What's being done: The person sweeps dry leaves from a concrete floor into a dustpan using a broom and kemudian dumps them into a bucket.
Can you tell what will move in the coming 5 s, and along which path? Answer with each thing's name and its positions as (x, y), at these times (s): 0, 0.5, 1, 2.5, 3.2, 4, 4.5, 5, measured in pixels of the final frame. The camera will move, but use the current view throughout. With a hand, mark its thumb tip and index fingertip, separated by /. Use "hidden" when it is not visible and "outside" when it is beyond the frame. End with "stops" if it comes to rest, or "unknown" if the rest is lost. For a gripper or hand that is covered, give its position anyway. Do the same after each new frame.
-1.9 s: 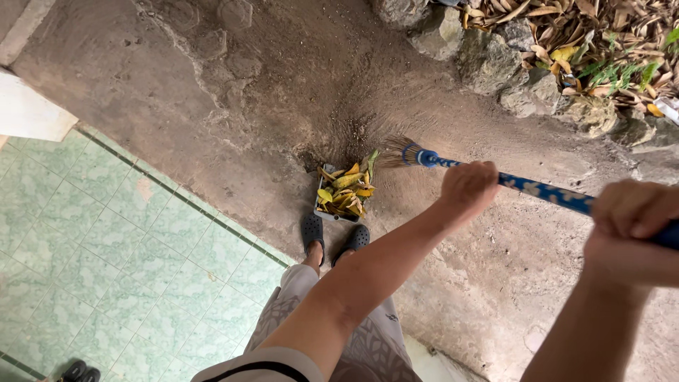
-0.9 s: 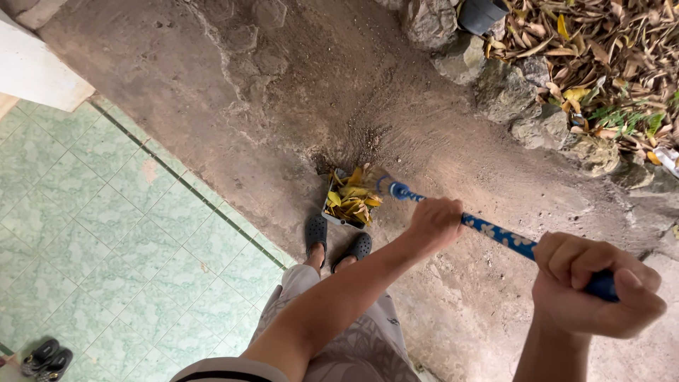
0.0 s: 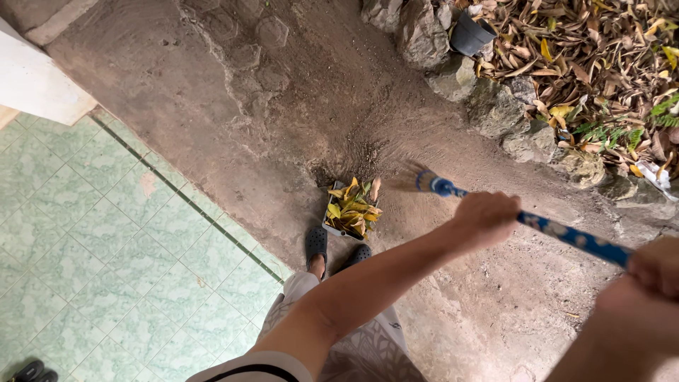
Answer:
blue-handled stick broom: (525, 219) (468, 224) (494, 248) (399, 161) (329, 110) (348, 112) (343, 93) (336, 113)
left hand: (508, 219)/(503, 218) (452, 231)/(447, 230) (478, 253)/(472, 253) (406, 158)/(397, 169) (358, 115)/(336, 125) (371, 127)/(341, 136) (368, 100)/(343, 114) (358, 120)/(334, 139)
right hand: outside/(655, 289) (577, 237)/(546, 252) outside/(625, 317) (526, 136)/(513, 157) (371, 30)/(386, 71) outside/(418, 31) outside/(390, 40) (360, 22)/(378, 60)

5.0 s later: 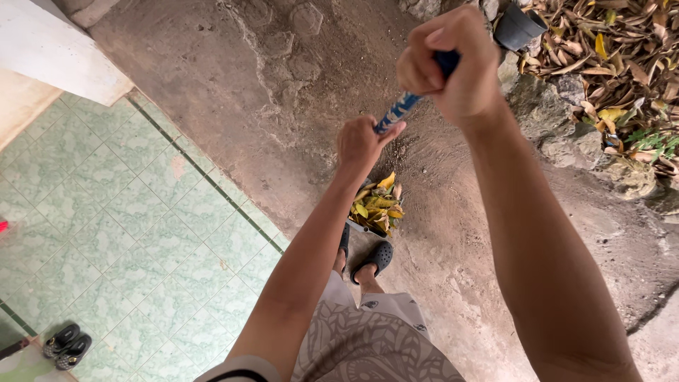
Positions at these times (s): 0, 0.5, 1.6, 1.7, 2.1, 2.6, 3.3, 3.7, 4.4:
blue-handled stick broom: (387, 121) (411, 99) (501, 197) (513, 204) (567, 300) outside outside outside outside
left hand: (402, 124)/(374, 142) (428, 103)/(397, 117) (546, 226)/(530, 210) (563, 239)/(553, 223) outside outside outside outside (678, 212)/(665, 211)
right hand: (437, 29)/(450, 71) outside/(519, 36) outside outside outside outside outside outside outside

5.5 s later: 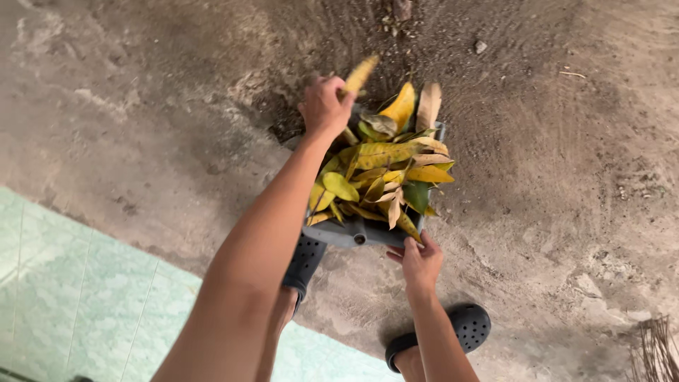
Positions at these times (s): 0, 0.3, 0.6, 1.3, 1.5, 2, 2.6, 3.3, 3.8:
gray plastic dustpan: (371, 191) (380, 179) (383, 179) (385, 184) (383, 185) (388, 182) (590, 299) (520, 359) (506, 338)
pile of yellow dry leaves: (384, 170) (393, 165) (394, 163) (399, 166) (404, 172) (417, 174) (622, 290) (558, 342) (527, 331)
long yellow-tan leaf: (359, 76) (344, 162) (347, 171) hidden hidden hidden hidden hidden hidden
left hand: (351, 96)/(342, 94) (334, 158)/(324, 161) (308, 132)/(306, 137) (369, 107)/(364, 108) (413, 97)/(406, 87) (433, 116)/(424, 112) unknown
right hand: (409, 237)/(409, 228) (413, 234)/(412, 224) (418, 237)/(421, 225) (416, 240)/(418, 230) (408, 241)/(415, 229) (432, 240)/(438, 221) outside outside outside

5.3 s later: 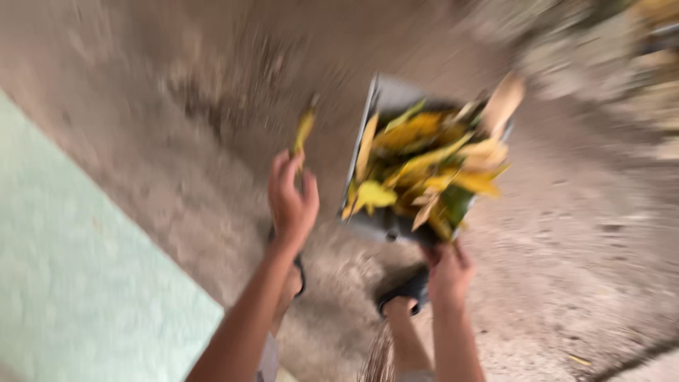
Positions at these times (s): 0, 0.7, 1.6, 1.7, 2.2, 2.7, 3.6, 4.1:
gray plastic dustpan: (416, 170) (413, 213) outside outside outside outside outside outside
pile of yellow dry leaves: (426, 164) (432, 200) outside outside outside outside outside outside
narrow yellow-brown leaf: (304, 127) (340, 227) outside outside outside outside outside hidden
left hand: (307, 174)/(302, 156) (275, 257)/(243, 236) outside outside outside outside outside outside
right hand: (440, 247)/(443, 230) (471, 333)/(469, 308) outside outside outside outside outside outside

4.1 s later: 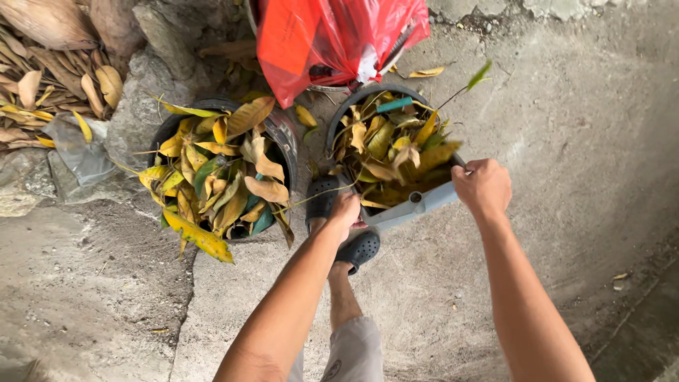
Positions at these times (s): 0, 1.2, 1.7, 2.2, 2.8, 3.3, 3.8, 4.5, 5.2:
gray plastic dustpan: (408, 191) (410, 185) (396, 172) (397, 167) (412, 186) (392, 149) (385, 147) (420, 202) outside
pile of yellow dry leaves: (401, 157) (393, 145) (381, 135) (387, 131) (384, 143) (363, 132) (363, 131) (374, 135) (374, 135)
left hand: (359, 196)/(366, 203) (343, 196)/(344, 191) (360, 156)/(347, 143) (362, 150)/(347, 139) (371, 159)/(340, 144) (369, 149)/(358, 134) (356, 155)/(356, 138) (365, 186)/(349, 167) (299, 360)/(315, 325)
right hand: (460, 168)/(464, 169) (421, 177)/(472, 161) (399, 156)/(445, 129) (396, 154)/(445, 127) (412, 194)/(474, 164) (371, 161)/(409, 118) (365, 151)/(399, 113) (407, 222)/(465, 183) outside

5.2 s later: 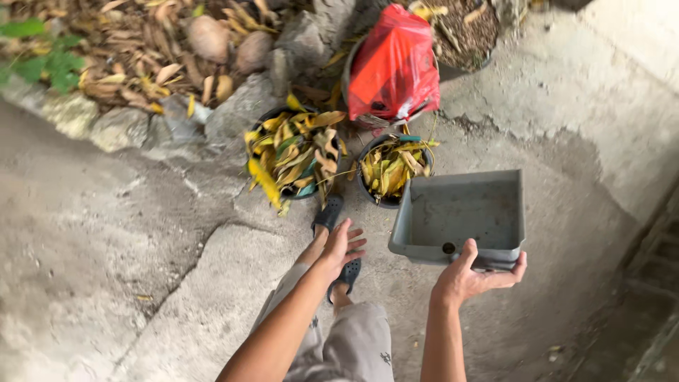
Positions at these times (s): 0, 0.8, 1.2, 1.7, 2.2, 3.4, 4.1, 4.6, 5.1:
gray plastic dustpan: (462, 218) outside outside outside outside outside outside outside outside
left hand: (349, 220)/(352, 221) outside outside outside outside outside outside outside (11, 353)/(33, 338)
right hand: (468, 241)/(520, 253) outside outside outside outside outside outside outside outside

